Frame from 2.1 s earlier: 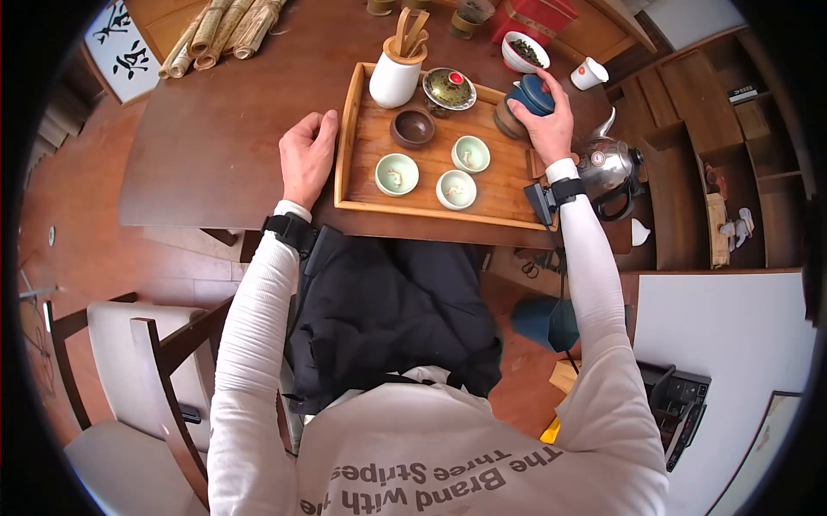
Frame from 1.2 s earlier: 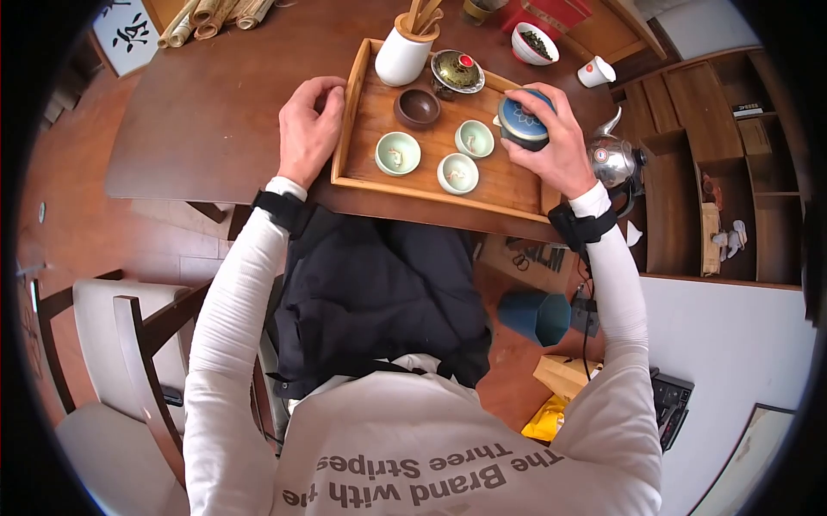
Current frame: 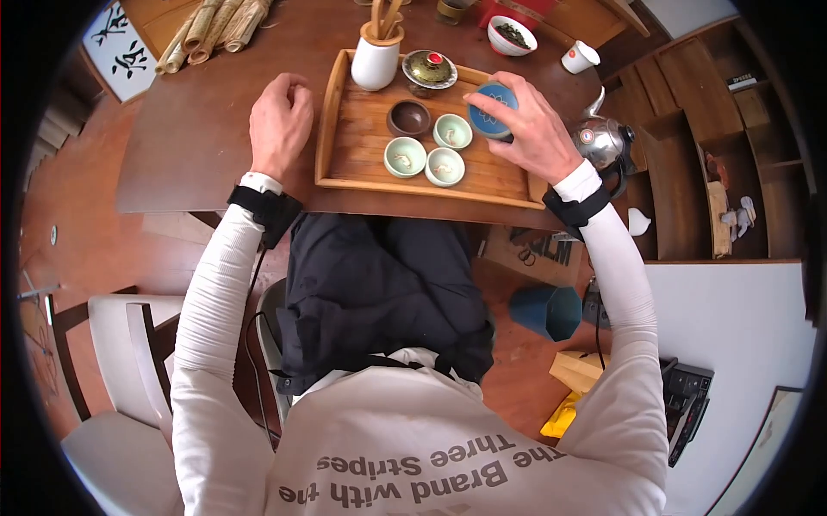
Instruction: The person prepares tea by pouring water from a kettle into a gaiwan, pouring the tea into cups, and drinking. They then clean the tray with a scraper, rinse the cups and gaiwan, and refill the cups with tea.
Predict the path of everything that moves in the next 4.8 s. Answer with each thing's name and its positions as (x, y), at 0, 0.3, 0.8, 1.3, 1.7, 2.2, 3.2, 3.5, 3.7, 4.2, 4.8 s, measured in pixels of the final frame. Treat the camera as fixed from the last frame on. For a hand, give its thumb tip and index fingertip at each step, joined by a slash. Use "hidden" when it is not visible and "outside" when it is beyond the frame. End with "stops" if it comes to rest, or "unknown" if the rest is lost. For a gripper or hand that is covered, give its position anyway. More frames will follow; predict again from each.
blue ceramic teapot: (494, 116) (490, 113) (479, 116) (498, 108) (494, 108) (481, 115) (472, 147) (482, 142) (487, 138) (488, 136) (438, 130)
blue teapot lid with red knob: (492, 108) (490, 106) (478, 110) (497, 99) (494, 101) (479, 109) (470, 142) (480, 137) (486, 131) (486, 129) (436, 123)
left hand: (301, 84)/(300, 77) (284, 112)/(285, 115) stops
right hand: (496, 135)/(471, 97) (497, 133)/(467, 97) (490, 134)/(455, 103) (507, 125)/(469, 90) (500, 125)/(471, 89) (496, 131)/(457, 100) (488, 166)/(444, 137) (496, 162)/(449, 132) (502, 157)/(451, 126) (506, 156)/(453, 124) (450, 147)/(407, 118)

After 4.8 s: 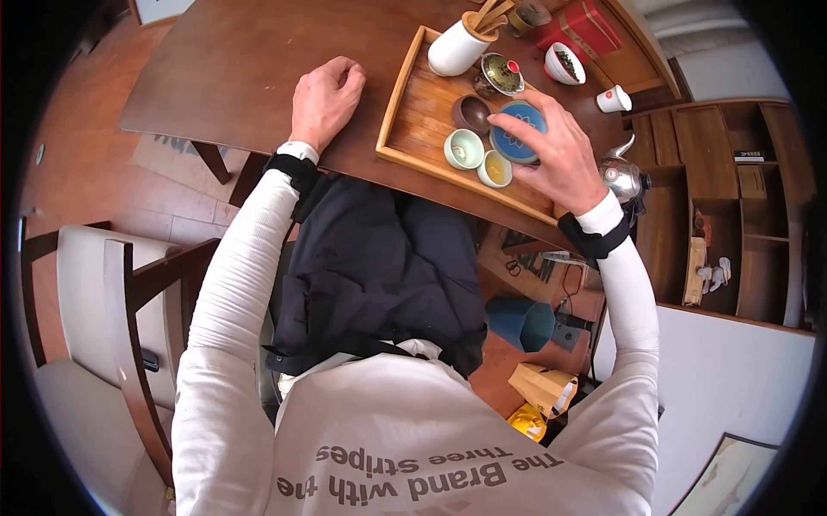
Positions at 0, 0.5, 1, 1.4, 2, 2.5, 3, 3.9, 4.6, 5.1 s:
blue ceramic teapot: (518, 137) (501, 132) (530, 123) (511, 125) (517, 84) (535, 78) (535, 81) (528, 113) (573, 113) (568, 113)
blue teapot lid with red knob: (518, 130) (500, 126) (529, 116) (509, 115) (517, 78) (536, 72) (535, 74) (526, 101) (581, 104) (582, 102)
right hand: (519, 154)/(499, 117) (511, 148)/(479, 120) (540, 144)/(504, 103) (514, 144)/(489, 99) (523, 102)/(499, 69) (549, 99)/(516, 60) (540, 105)/(513, 64) (522, 136)/(507, 90) (551, 128)/(566, 82) (554, 104)/(579, 82)

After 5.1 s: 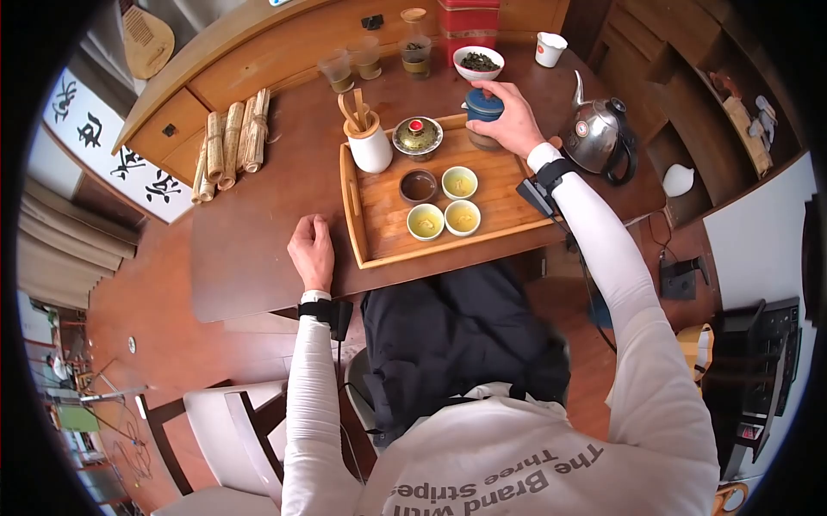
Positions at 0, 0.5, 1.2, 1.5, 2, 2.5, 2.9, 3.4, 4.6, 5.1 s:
pale green teacup: (425, 222) (425, 222) (425, 222) (426, 222) (409, 208) (437, 103) (571, 108) (663, 368) (422, 222) (423, 224)
left hand: (317, 215)/(320, 218) (319, 216)/(321, 220) (424, 238)/(396, 216) (443, 235)/(414, 214) (427, 222)/(400, 199) (474, 129)/(426, 76) (697, 168)/(499, 36) outside/(683, 248) (434, 239)/(408, 215) (436, 196)/(397, 167)
right hand: (472, 121)/(474, 83) (483, 132)/(491, 81) (578, 155)/(579, 177) (576, 152)/(579, 172) (573, 153)/(572, 172) (570, 153)/(566, 174) stops

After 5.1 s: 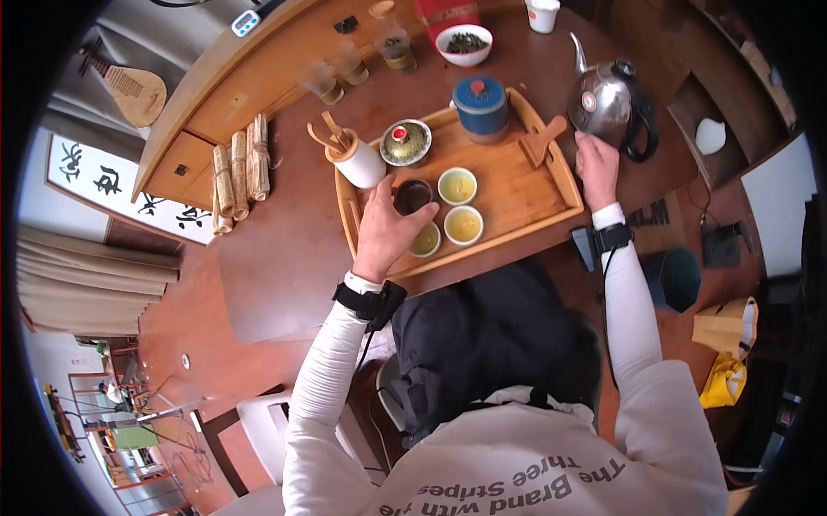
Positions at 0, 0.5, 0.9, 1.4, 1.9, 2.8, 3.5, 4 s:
brown clay teacup: (413, 197) (409, 191) (366, 172) (305, 93) (289, 79) (424, 229) (403, 195) (405, 196)
left hand: (431, 206)/(390, 179) (427, 207)/(400, 187) (392, 189)/(371, 156) (326, 106)/(297, 77) (255, 103)/(278, 26) (442, 267)/(412, 197) (420, 205)/(390, 184) (379, 224)/(370, 211)

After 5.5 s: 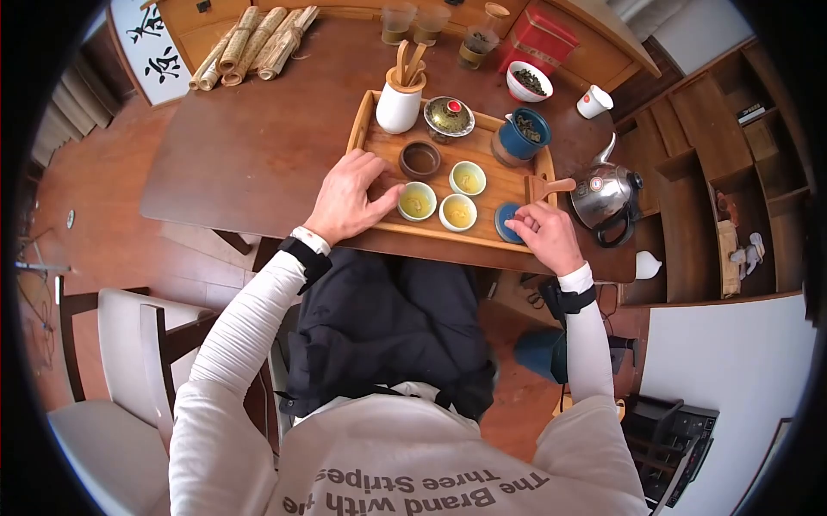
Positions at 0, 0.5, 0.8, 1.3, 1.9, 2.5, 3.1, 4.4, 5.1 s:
pale green teacup: (416, 201) (417, 200) (417, 199) (510, 124) (585, 117) (414, 185) hidden (462, 194) (462, 194)
left hand: (396, 189)/(388, 172) (417, 224)/(410, 184) (429, 216)/(415, 181) (523, 136)/(494, 112) (560, 110)/(588, 101) (419, 203)/(400, 165) (434, 186)/(413, 135) (537, 117)/(568, 111) (439, 177)/(422, 139)
right hand: (512, 224)/(522, 216) (581, 207)/(574, 229) (585, 211)/(576, 230) (583, 209)/(571, 229) stops

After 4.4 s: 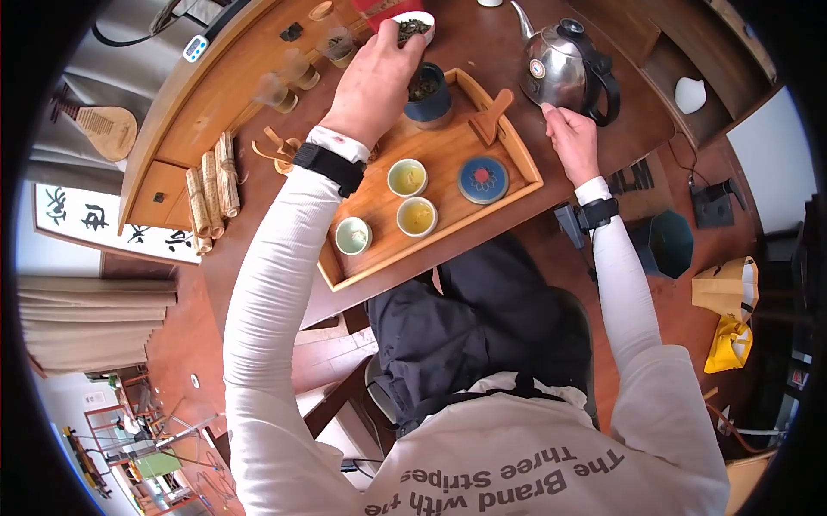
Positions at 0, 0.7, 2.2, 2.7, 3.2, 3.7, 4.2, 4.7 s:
pale green teacup: (416, 217) (416, 217) (395, 127) (400, 164) (406, 202) (404, 218) (410, 220) (410, 220)
pale green teacup: (407, 178) (407, 178) (407, 178) (407, 178) (407, 178) (407, 178) (410, 175) (396, 99)
left hand: (396, 78)/(412, 44) (375, 202)/(339, 185) (415, 134)/(385, 123) (400, 85)/(405, 49) (417, 214)/(387, 186) (423, 228)/(390, 201) (422, 185)/(395, 166) (411, 114)/(379, 83)

